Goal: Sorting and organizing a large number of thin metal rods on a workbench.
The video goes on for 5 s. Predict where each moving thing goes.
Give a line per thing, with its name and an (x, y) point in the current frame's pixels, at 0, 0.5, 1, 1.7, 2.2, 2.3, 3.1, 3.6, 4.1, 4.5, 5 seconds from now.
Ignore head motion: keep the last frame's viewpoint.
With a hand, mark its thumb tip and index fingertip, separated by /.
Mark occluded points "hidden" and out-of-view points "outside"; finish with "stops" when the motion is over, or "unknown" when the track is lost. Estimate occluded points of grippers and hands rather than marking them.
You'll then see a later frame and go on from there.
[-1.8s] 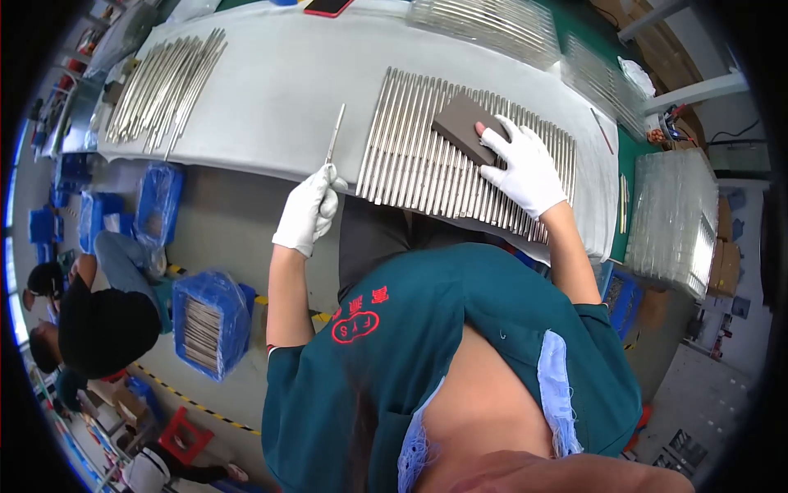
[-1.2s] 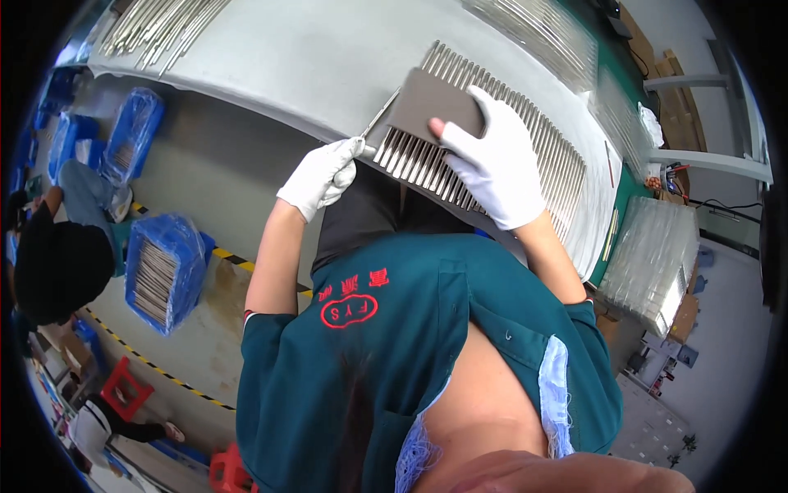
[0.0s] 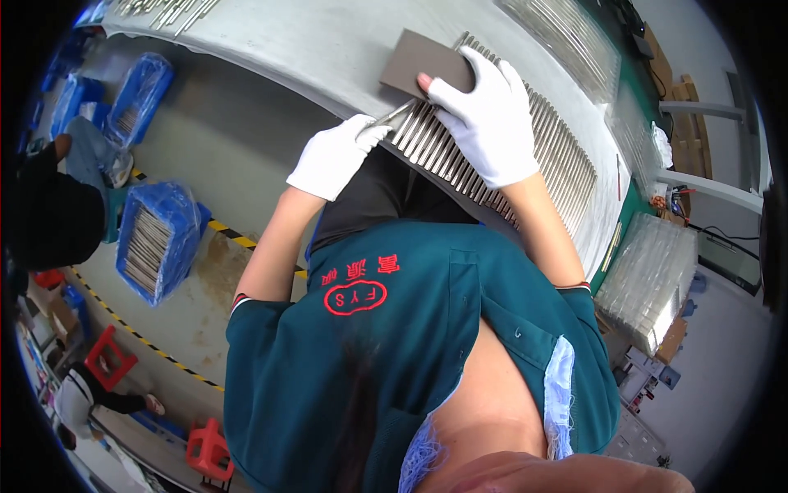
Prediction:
dark gray sanding block: (427, 68) (466, 113) (477, 114) (454, 97) (446, 81) (447, 86) (622, 177) (610, 203) (610, 203) (605, 200) (632, 201)
thin metal rod: (384, 120) (383, 127) (387, 120) (381, 130) (382, 127) (381, 128) (362, 129) (378, 57) (415, 79) (429, 76) (429, 76)
left hand: (381, 129)/(374, 126) (382, 137)/(373, 131) (375, 137)/(373, 128) (374, 144)/(369, 129) (381, 143)/(370, 132) (377, 143)/(369, 132) (351, 140)/(349, 127) (339, 66)/(350, 45) (392, 72)/(419, 59) (373, 122)/(369, 70) (406, 174)/(401, 91)
right hand: (448, 107)/(429, 82) (479, 150)/(465, 118) (482, 164)/(478, 126) (472, 139)/(456, 107) (459, 131)/(444, 96) (460, 132)/(446, 101) (598, 193)/(621, 179) (553, 193)/(582, 173) (519, 197)/(548, 170) (586, 204)/(613, 203) (601, 206)/(626, 204)

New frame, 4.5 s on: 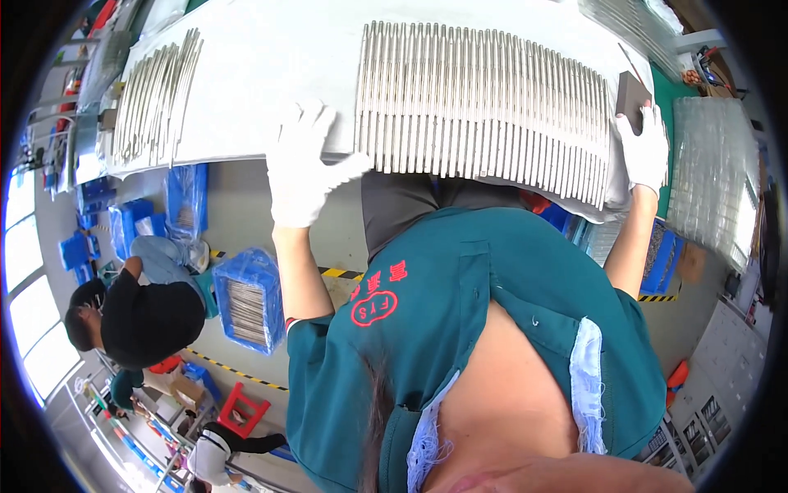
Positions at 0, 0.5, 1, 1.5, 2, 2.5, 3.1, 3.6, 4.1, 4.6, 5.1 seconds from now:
dark gray sanding block: (633, 101) (655, 91) (550, 90) (676, 98) (672, 98) (622, 77) (612, 85) (612, 85) (612, 85) (612, 85) (593, 56)
thin metal rod: hidden hidden hidden hidden hidden hidden hidden hidden (512, 109) (405, 124) (346, 132)
left hand: (352, 149)/(322, 109) (403, 178)/(360, 109) (430, 176)/(404, 107) (465, 188)/(454, 110) (474, 183)/(467, 114) (423, 195)/(419, 194) (484, 164)/(490, 178) (498, 165)/(499, 176) (493, 183)/(504, 178) (397, 173)/(400, 149) (342, 150)/(353, 156)
right hand: (619, 113)/(646, 98) (631, 110)/(656, 95) (548, 124)/(567, 78) (651, 100)/(679, 102) (654, 97)/(676, 102) (606, 86)/(634, 68) (527, 129)/(516, 100) (518, 140)/(503, 116) (588, 96)/(575, 72) (477, 112)/(473, 69) (590, 73)/(603, 48)

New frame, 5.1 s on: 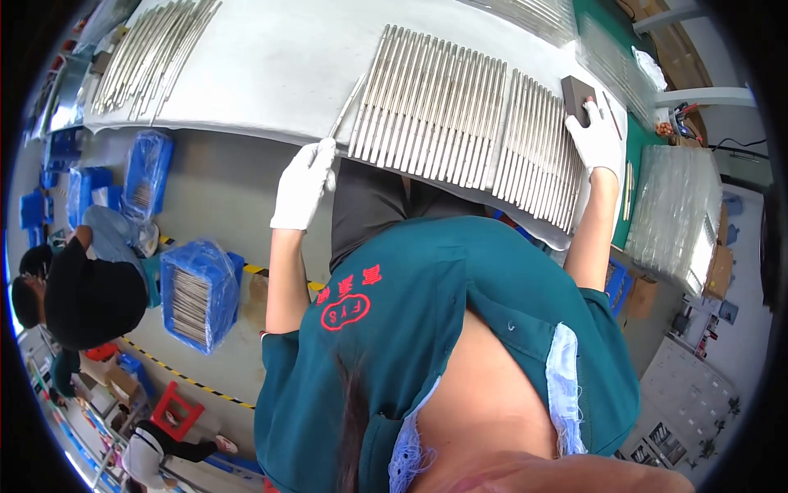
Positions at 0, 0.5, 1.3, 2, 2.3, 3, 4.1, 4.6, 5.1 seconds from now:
dark gray sanding block: (579, 101) (422, 92) (340, 74) (416, 104) (346, 84) (420, 106) (372, 82) (383, 81) (380, 70)
thin metal rod: (336, 127) (340, 129) (347, 127) (353, 124) (353, 124) (350, 126) (356, 124) (369, 115) (364, 106)
left hand: (329, 143)/(335, 153) (329, 140)/(343, 149) (340, 145)/(340, 136) (340, 152)/(341, 137) (343, 151)/(343, 137) (344, 150)/(343, 138) (346, 149)/(347, 133) (363, 135)/(362, 129) (361, 121)/(361, 116)
right hand: (571, 116)/(589, 96) (443, 129)/(433, 88) (394, 103)/(370, 81) (456, 148)/(436, 117) (402, 113)/(377, 88) (460, 146)/(435, 116) (421, 108)/(388, 82) (435, 107)/(403, 79) (433, 90)/(399, 62)

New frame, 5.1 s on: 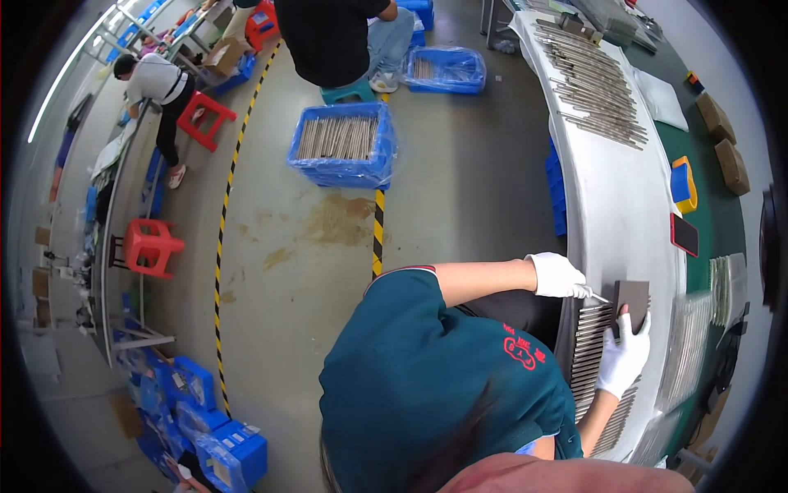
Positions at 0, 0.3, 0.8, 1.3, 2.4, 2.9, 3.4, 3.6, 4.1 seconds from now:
dark gray sanding block: (632, 306) (630, 306) (628, 296) (626, 304) (624, 309) (609, 357) (615, 314) (618, 305) (605, 351)
left hand: (581, 296)/(578, 291) (580, 299)/(572, 294) (575, 297)/(572, 292) (573, 295)/(569, 290) (575, 307)/(568, 299) (569, 290)/(559, 288) stops
right hand: (610, 338)/(627, 309) (609, 338)/(626, 310) (611, 329)/(626, 301) (606, 337)/(622, 308) (605, 339)/(622, 311) (582, 384)/(602, 362) (592, 340)/(608, 320) (595, 334)/(610, 313) (578, 384)/(598, 359)

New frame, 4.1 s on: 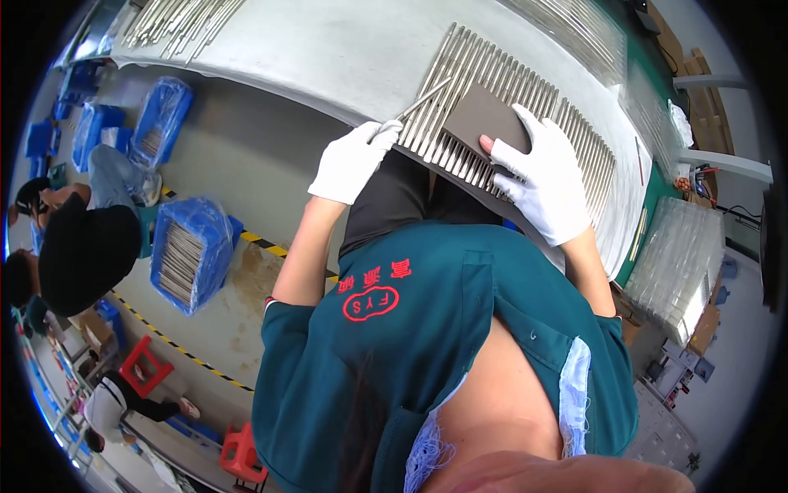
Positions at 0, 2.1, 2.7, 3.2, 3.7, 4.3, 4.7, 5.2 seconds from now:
dark gray sanding block: (486, 123) (628, 144) (627, 143) (647, 155) stops
thin metal rod: (401, 116) (398, 83) (429, 76) (436, 79) stops
left hand: (393, 129)/(391, 126) (375, 75)/(391, 58) (404, 65)/(424, 49) (387, 34)/(390, 24) (462, 35)/(464, 21) (459, 41)/(459, 32) (463, 43)/(464, 34) (435, 122)/(434, 74)
right hand: (503, 176)/(488, 141) (607, 158)/(637, 152) (604, 158)/(635, 150) (624, 163)/(648, 162) stops

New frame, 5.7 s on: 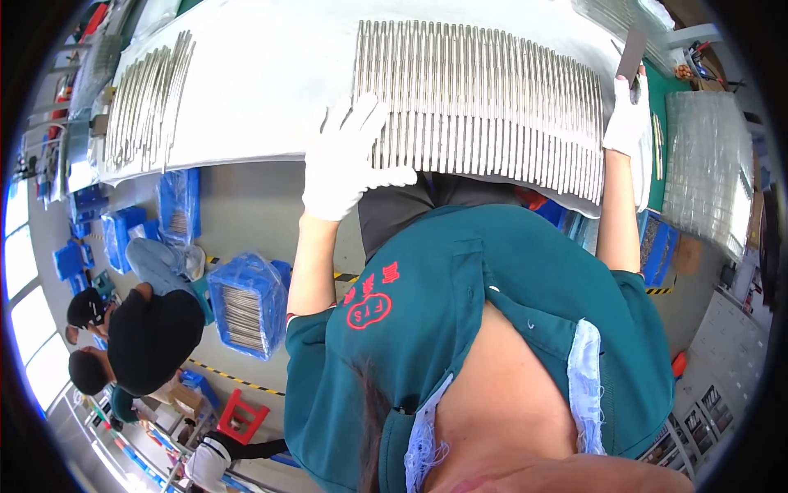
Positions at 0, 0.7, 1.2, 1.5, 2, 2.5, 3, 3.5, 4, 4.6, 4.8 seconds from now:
dark gray sanding block: (630, 57) (631, 54) (629, 54) (613, 51) (499, 84) (472, 94) (503, 89) (563, 52) (639, 66) (527, 92) (508, 98)
left hand: (415, 176)/(379, 105) (434, 171)/(406, 103) (448, 177)/(432, 110) (431, 173)/(445, 130) (442, 176)/(456, 147) (440, 176)/(451, 151) (441, 177)/(456, 149) (440, 180)/(454, 154) (451, 180)/(451, 152) (440, 174)/(453, 150) (446, 176)/(454, 152)
right hand: (618, 72)/(637, 64) (616, 71)/(635, 63) (613, 71)/(635, 61) (598, 72)/(620, 50) (514, 126)/(506, 78) (498, 125)/(465, 98) (521, 127)/(499, 97) (571, 95)/(573, 56) (623, 78)/(644, 70) (543, 130)/(535, 90) (527, 134)/(505, 107)

